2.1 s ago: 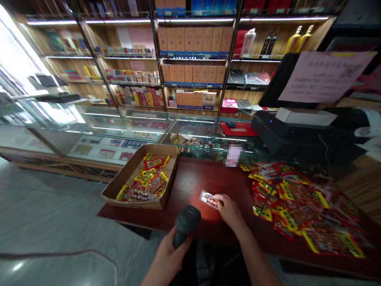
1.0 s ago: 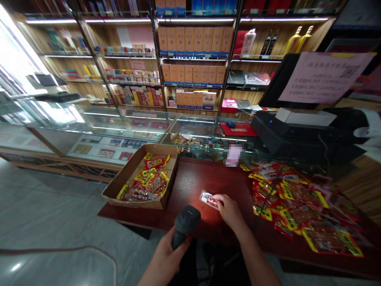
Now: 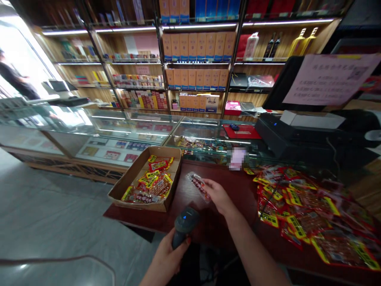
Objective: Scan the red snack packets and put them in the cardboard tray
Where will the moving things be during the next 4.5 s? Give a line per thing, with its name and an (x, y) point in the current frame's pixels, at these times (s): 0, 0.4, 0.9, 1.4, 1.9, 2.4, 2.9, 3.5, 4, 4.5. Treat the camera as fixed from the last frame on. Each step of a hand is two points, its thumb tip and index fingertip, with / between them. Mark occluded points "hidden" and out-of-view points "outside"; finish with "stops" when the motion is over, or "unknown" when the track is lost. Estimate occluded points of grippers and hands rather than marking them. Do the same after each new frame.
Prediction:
handheld barcode scanner: (186, 222) (181, 226) (195, 225) (195, 227) (194, 228) (194, 228) (194, 225) (185, 226) (184, 228) (192, 228)
slim clear and red snack packet: (199, 184) (168, 165) (168, 165) (168, 165) (168, 165) (168, 165) (168, 165) (168, 165) hidden hidden
yellow-edged red snack packet: (254, 172) (254, 172) (254, 172) (236, 185) (220, 195) (219, 196) (222, 199) (198, 176) (160, 164) (160, 164)
slim clear and red snack packet: hidden hidden hidden hidden (248, 181) (248, 181) (248, 181) (248, 181) (245, 179) (214, 197)
left hand: (193, 235)/(188, 238) (191, 239)/(185, 242) (203, 240)/(197, 240) (203, 244)/(198, 242) (201, 245)/(195, 245) (200, 245)/(196, 242) (201, 240)/(196, 241) (195, 238)/(190, 239) (191, 242)/(187, 244) (201, 243)/(196, 244)
right hand: (200, 183)/(197, 180) (197, 170)/(199, 162) (257, 189)/(259, 180) (228, 205)/(227, 195) (217, 197)/(227, 186) (220, 195)/(220, 192) (223, 203)/(223, 200) (198, 179)/(201, 178) (240, 182)/(239, 171) (216, 203)/(213, 198)

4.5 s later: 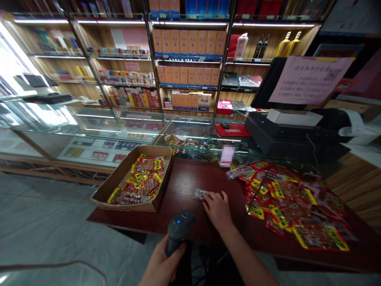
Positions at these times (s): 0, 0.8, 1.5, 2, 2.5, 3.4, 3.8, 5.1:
handheld barcode scanner: (180, 227) (177, 227) (171, 228) (173, 228) (174, 227) (178, 226) (183, 229) hidden
slim clear and red snack packet: (204, 195) (202, 205) (193, 191) (156, 163) (156, 163) (156, 163) (156, 163) hidden
slim clear and red snack packet: (236, 172) (236, 172) (236, 172) (236, 172) (224, 181) (207, 200) (203, 203) (151, 167)
left hand: (189, 241)/(185, 243) (185, 241)/(180, 247) (179, 239)/(174, 244) unknown
right hand: (206, 200)/(203, 196) (210, 209)/(209, 203) (194, 194)/(196, 190) (211, 173)/(210, 165) (224, 185)/(219, 184) (213, 207)/(211, 198) (210, 208)/(209, 197) (219, 180)/(217, 171)

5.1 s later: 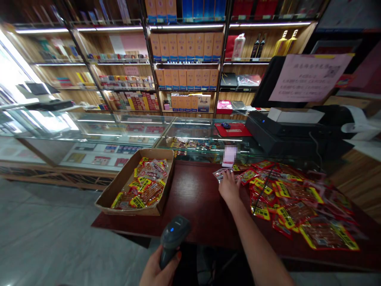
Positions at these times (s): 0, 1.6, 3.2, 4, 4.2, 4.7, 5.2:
handheld barcode scanner: hidden (181, 231) (180, 231) (186, 227) (189, 228) (193, 227) (198, 231)
slim clear and red snack packet: (222, 174) (212, 203) (137, 184) stops
slim clear and red snack packet: (228, 175) (228, 175) (208, 201) (212, 200) (213, 202) (214, 197) (213, 198)
right hand: (222, 182)/(219, 173) (217, 210)/(215, 206) (216, 201)/(215, 191) (217, 204)/(216, 201) (219, 206)/(215, 199) (219, 206)/(216, 195) (220, 208)/(216, 194)

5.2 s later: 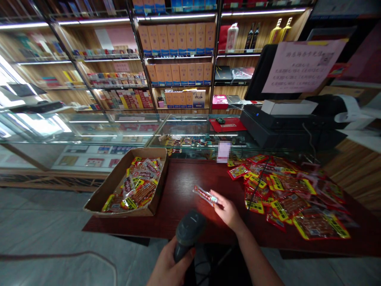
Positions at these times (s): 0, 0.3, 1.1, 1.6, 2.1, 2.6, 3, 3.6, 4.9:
handheld barcode scanner: (190, 230) (191, 232) (176, 228) (169, 231) (180, 230) (179, 231) (181, 233) (185, 238) (177, 232)
slim clear and red snack packet: (206, 195) (205, 196) (187, 182) (129, 188) (129, 188) (129, 188) (129, 188) (129, 188) hidden
small red snack packet: (238, 172) (238, 172) (238, 172) (238, 172) (212, 195) (207, 196) (212, 195) (206, 195) (127, 203)
yellow-edged red snack packet: hidden hidden hidden hidden (247, 174) (247, 174) (247, 174) (247, 174) (237, 178)
left hand: (197, 248)/(192, 250) (195, 253)/(192, 252) (185, 243)/(183, 245) (177, 246)/(177, 247) (187, 244)/(184, 245) (187, 246)/(183, 247) unknown
right hand: (214, 205)/(210, 191) (214, 205)/(210, 191) (193, 192)/(192, 177) (217, 170)/(216, 164) (207, 203)/(203, 195) (214, 201)/(209, 190) (217, 190)/(216, 186) (212, 190)/(211, 186) (230, 188)/(225, 179)

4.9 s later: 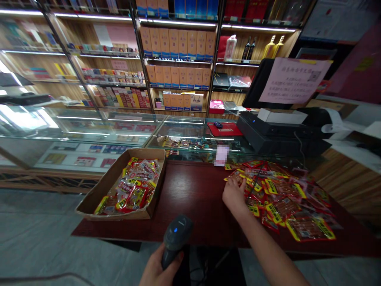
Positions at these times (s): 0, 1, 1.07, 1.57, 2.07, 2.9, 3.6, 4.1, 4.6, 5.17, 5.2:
handheld barcode scanner: (177, 234) (177, 238) (178, 237) (183, 235) (183, 236) (164, 236) (173, 233) (178, 236) (181, 238) (173, 237) (173, 238)
yellow-edged red snack packet: (236, 181) (204, 204) (205, 201) (201, 206) (199, 205) (115, 203) stops
yellow-edged red snack packet: (235, 167) (235, 167) (235, 167) (235, 167) (235, 167) (235, 167) (208, 200) (205, 203) (201, 203) (175, 182) (168, 180)
left hand: (186, 250)/(182, 253) (186, 255)/(181, 257) (186, 253)/(182, 256) (190, 252)/(185, 256) (190, 255)/(186, 258) (172, 252)/(170, 256) (181, 247)/(177, 252) (186, 254)/(181, 256) (190, 258)/(184, 262) (182, 253)/(178, 255) (182, 253)/(178, 255)
right hand: (227, 191)/(223, 182) (215, 208)/(212, 195) (214, 207)/(212, 193) (210, 210)/(211, 202) (208, 210)/(211, 204) (203, 171)/(201, 169) (197, 220)/(193, 210) (217, 210)/(216, 201) (211, 211)/(209, 203) (181, 193)/(184, 182) (173, 191)/(177, 179)

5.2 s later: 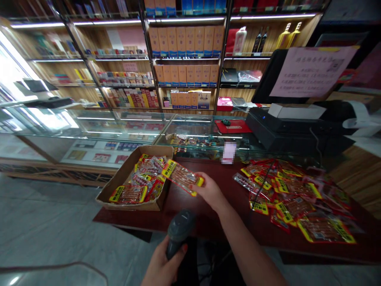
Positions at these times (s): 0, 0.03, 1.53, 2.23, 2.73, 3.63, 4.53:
handheld barcode scanner: (180, 228) (180, 228) (187, 226) (188, 226) (189, 228) (195, 224) (189, 224)
yellow-edged red snack packet: (182, 177) (176, 175) (129, 195) stops
slim clear and red snack packet: (245, 182) (245, 182) (219, 198) (218, 200) (217, 201) (214, 204) (161, 182)
left hand: (190, 242)/(186, 244) (189, 243)/(185, 245) (195, 242)/(190, 243) (194, 243)/(190, 247) (196, 245)/(191, 249) (201, 238)/(198, 239) (199, 238)/(193, 239)
right hand: (188, 188)/(191, 178) (181, 185)/(185, 174) (222, 203)/(218, 194) (221, 204)/(216, 197) (219, 205)/(215, 198) (219, 209)/(213, 201) (182, 175)/(185, 161)

